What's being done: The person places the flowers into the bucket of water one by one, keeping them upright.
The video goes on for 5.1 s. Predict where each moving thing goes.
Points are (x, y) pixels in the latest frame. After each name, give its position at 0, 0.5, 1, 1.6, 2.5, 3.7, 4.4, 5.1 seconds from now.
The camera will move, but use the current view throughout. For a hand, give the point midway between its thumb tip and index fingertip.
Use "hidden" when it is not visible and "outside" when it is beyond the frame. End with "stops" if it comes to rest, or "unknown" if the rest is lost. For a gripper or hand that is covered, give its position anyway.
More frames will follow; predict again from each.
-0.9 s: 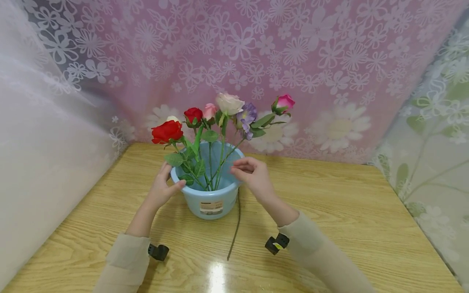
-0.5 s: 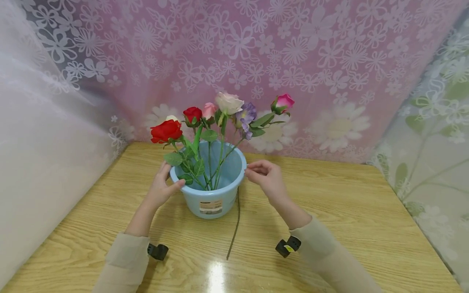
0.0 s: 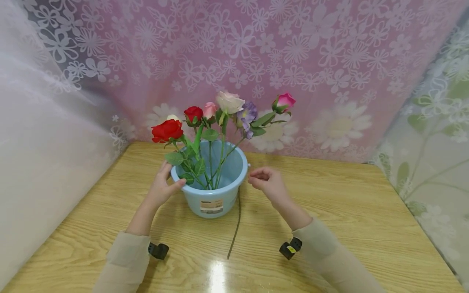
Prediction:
peach rose with long stem: (240, 204) (240, 204) (240, 204) (239, 203) (236, 204) (236, 203) (252, 196) (275, 177)
right hand: (255, 177) (251, 185) (246, 190) (244, 192) (243, 193) (243, 196) (258, 193) (278, 177)

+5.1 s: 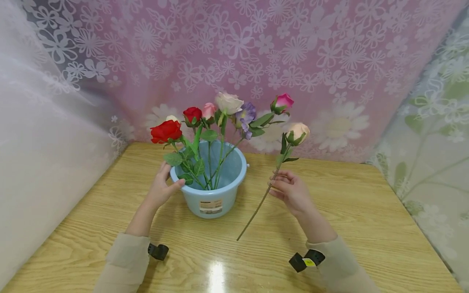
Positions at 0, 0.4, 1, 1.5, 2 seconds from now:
peach rose with long stem: (274, 177) (280, 157) (280, 123) (257, 129) (241, 138)
right hand: (277, 177) (283, 159) (278, 127) (256, 137) (242, 152)

